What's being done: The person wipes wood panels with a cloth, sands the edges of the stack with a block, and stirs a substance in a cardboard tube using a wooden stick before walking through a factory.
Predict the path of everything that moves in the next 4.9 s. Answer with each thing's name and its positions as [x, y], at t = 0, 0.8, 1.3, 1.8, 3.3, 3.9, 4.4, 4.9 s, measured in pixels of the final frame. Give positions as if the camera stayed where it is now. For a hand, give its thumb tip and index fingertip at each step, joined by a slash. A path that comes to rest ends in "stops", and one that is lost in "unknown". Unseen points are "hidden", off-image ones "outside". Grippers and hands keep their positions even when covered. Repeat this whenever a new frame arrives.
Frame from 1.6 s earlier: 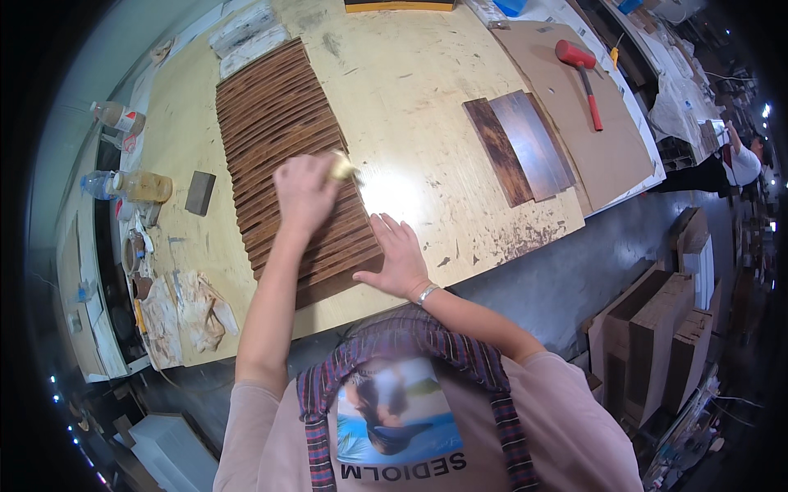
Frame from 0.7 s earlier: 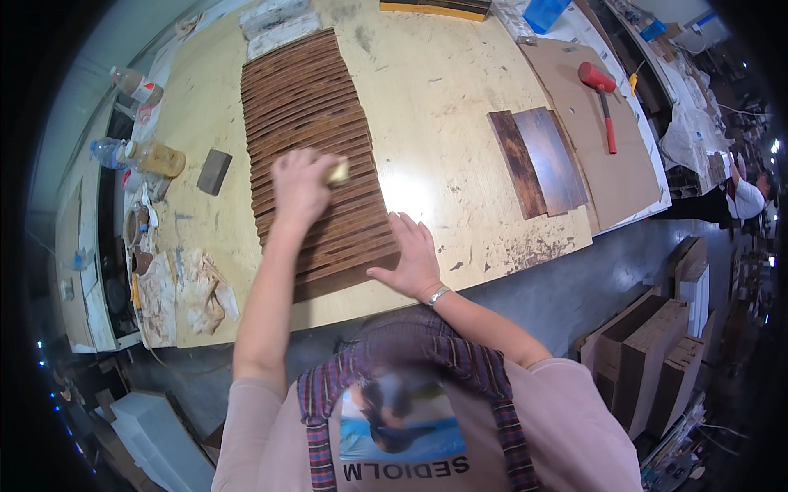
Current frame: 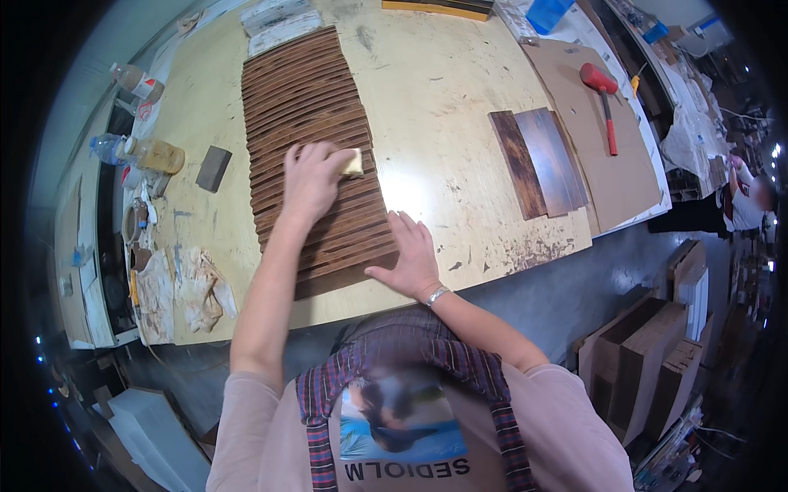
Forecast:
yellow sanding block: [351, 162] [328, 181] [260, 211] [282, 208] [350, 119] [301, 135] [265, 187] [274, 194]
left hand: [321, 169]/[338, 155] [315, 192]/[327, 177] [259, 227]/[258, 211] [262, 219]/[267, 203] [334, 136]/[351, 114] [281, 165]/[292, 139] [271, 202]/[256, 185] [160, 283]/[158, 280]
right hand: [370, 270]/[395, 213] [372, 269]/[396, 213] [373, 268]/[397, 212] [375, 268]/[398, 210] [358, 189]/[385, 139] [350, 185]/[373, 133] [360, 176]/[375, 132] [470, 167]/[468, 151]

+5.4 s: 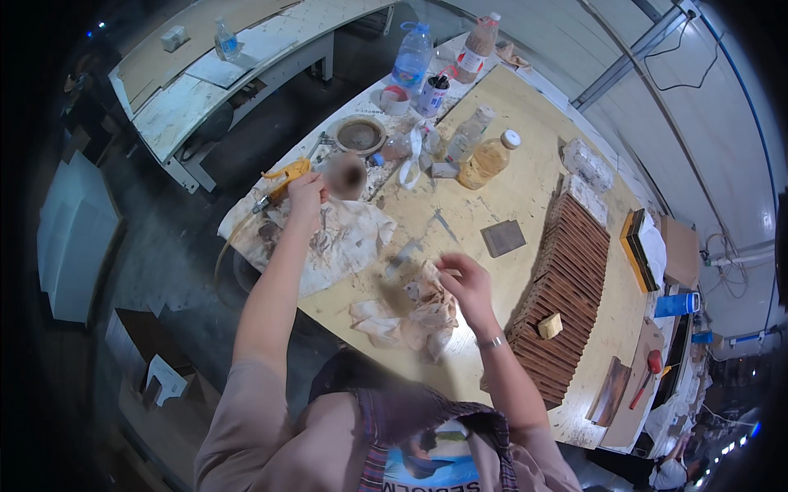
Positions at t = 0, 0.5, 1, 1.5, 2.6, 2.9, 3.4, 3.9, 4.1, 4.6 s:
flat stirring stick: hidden [305, 211] [313, 190] [301, 227] [311, 220] stops
crumpled stained wiping rag: [409, 312] [409, 312] [409, 312] [409, 312] [463, 291] [454, 294] [497, 314] [507, 326] [503, 305] [499, 317]
left hand: [326, 174]/[330, 179] [294, 221]/[298, 221] [296, 203]/[299, 203] [292, 232]/[291, 227] [464, 272]/[476, 264] [460, 271]/[469, 273] [506, 292]/[520, 285] [520, 310]/[531, 310] [517, 294]/[533, 294] [510, 307]/[515, 303]
right hand: [441, 275]/[443, 258] [349, 209]/[369, 178] [349, 213]/[366, 175] [389, 211]/[389, 174] [486, 293]/[445, 277] [446, 338]/[436, 326] [509, 355]/[485, 346] [519, 364]/[497, 326] [489, 368]/[498, 314] [484, 364]/[484, 319]

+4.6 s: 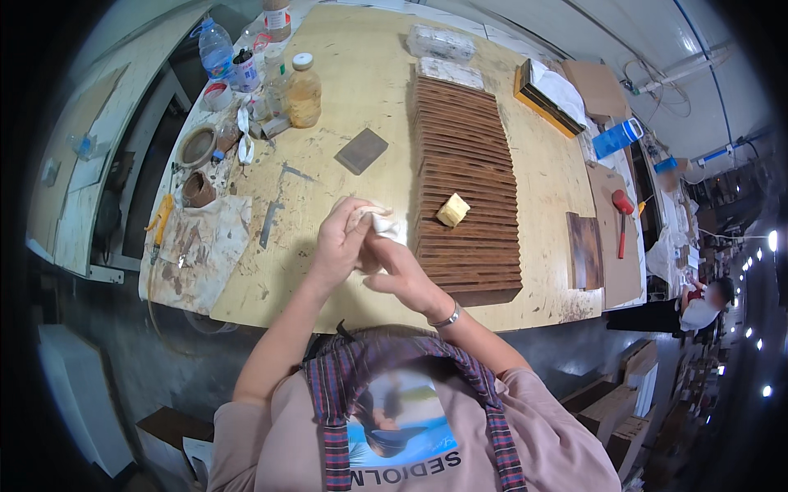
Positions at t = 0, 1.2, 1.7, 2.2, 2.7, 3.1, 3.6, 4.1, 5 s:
brown-stained tube-shaped cup: [198, 189] [198, 189] [203, 189] [205, 187] [213, 184] [212, 180] [205, 183] [195, 171] [199, 170]
crumpled stained wiping rag: [377, 229] [367, 199] stops
left hand: [365, 214]/[372, 207] [201, 211]/[180, 198] [218, 207]/[198, 184] [214, 206]/[202, 179] [214, 207]/[210, 176] [208, 200]/[212, 170] [201, 206]/[206, 174] [191, 184]/[191, 167] [209, 175]/[192, 175]
right hand: [370, 286]/[352, 240] [315, 207]/[306, 185] [227, 256]/[220, 225] [227, 257]/[217, 227] [227, 261]/[218, 228] [225, 261]/[216, 231] [222, 263]/[213, 232] [222, 261]/[215, 232] [216, 216]/[217, 184]

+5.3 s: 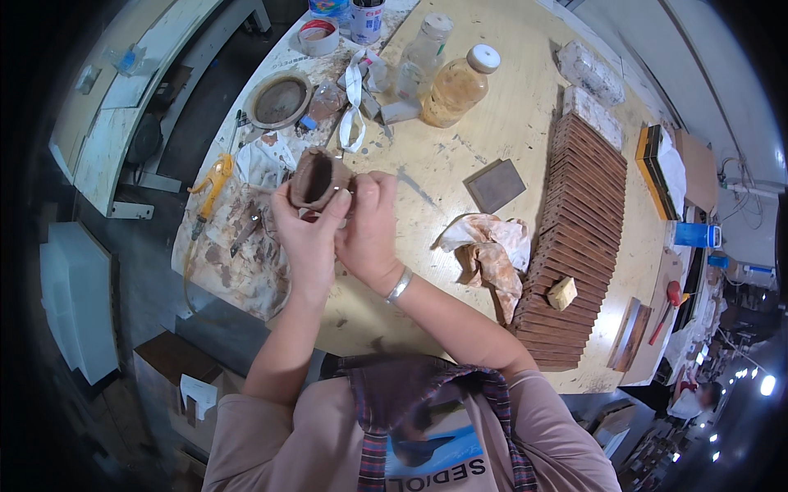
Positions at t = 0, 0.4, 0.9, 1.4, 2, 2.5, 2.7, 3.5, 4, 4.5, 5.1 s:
brown-stained tube-shaped cup: [320, 181] [370, 196] [401, 196] [399, 193] [400, 215] [392, 232] [400, 241] [418, 241] [425, 239] [426, 242] [432, 247]
flat stirring stick: [246, 232] [246, 232] [246, 232] [247, 233] [229, 229] [334, 264] [344, 265] [383, 267] [384, 267] [385, 267] [391, 261]
left hand: [342, 195]/[305, 178] [362, 252]/[336, 212] [250, 247]/[246, 235] [239, 246]/[234, 240] [225, 245]/[222, 246] [307, 276]/[300, 276] [346, 259]/[347, 260] [377, 263]/[364, 263] [370, 253]/[364, 250] [379, 268]/[365, 265] [380, 273]/[375, 272]
right hand: [326, 215]/[352, 173] [354, 223]/[381, 169] [388, 215]/[412, 158] [403, 198]/[411, 154] [389, 242]/[401, 182] [399, 248]/[398, 202] [401, 252]/[400, 210] [406, 254]/[415, 205] [426, 253]/[424, 205] [424, 254]/[425, 208] [429, 257]/[433, 215]

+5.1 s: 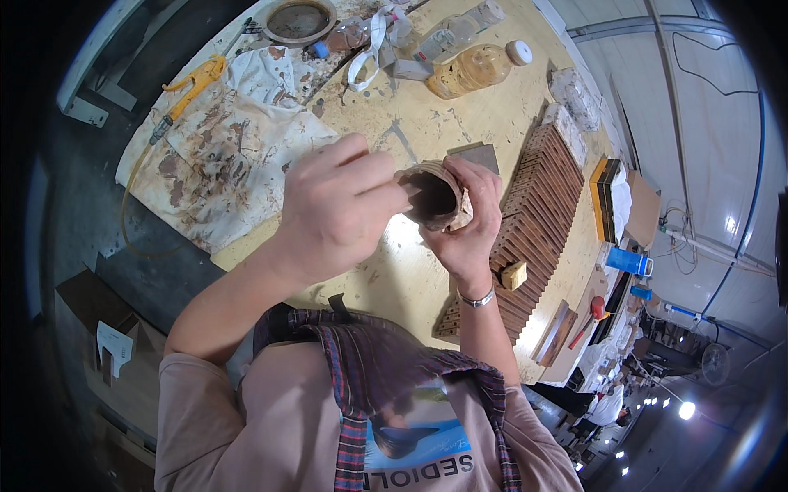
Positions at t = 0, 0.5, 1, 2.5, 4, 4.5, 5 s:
brown-stained tube-shaped cup: [432, 196] [422, 201] [413, 198] [389, 198] [376, 218] [368, 206] [307, 160]
flat stirring stick: [411, 192] [405, 224] [387, 223] [364, 198] [346, 200] [332, 191] [227, 163]
left hand: [390, 204]/[394, 199] [384, 245]/[394, 231] [360, 246]/[368, 235] [345, 200]/[344, 195] [314, 196]/[317, 191] [294, 181]/[295, 182] [201, 170]/[207, 161]
right hand: [423, 206]/[446, 165] [420, 212]/[442, 169] [418, 209]/[436, 171] [392, 219]/[410, 178] [380, 241]/[392, 199] [367, 231]/[382, 185] [310, 189]/[317, 142]

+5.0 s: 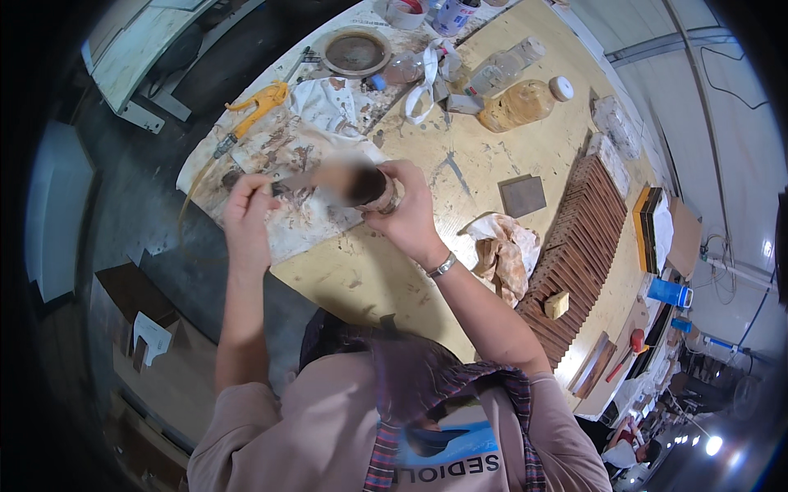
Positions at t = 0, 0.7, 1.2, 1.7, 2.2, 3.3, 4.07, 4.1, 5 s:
brown-stained tube-shaped cup: [367, 187] [367, 190] [415, 201] [505, 192] [565, 285] [505, 424] [430, 471] [430, 471] outside
flat stirring stick: [291, 184] [268, 175] [278, 171] hidden hidden hidden hidden hidden hidden
left hand: [265, 188]/[271, 181] [243, 185]/[248, 180] [269, 184]/[266, 171] [302, 185]/[303, 171] [379, 275]/[385, 264] [500, 249]/[509, 230] [475, 373]/[486, 363] [476, 378]/[487, 369] [422, 430]/[421, 429]
right hand: [369, 214]/[377, 172] [369, 216]/[381, 172] [394, 223]/[420, 164] [462, 213]/[532, 161] [531, 291]/[597, 269] [493, 420]/[513, 426] [413, 468]/[431, 478] [412, 468]/[430, 478] outside

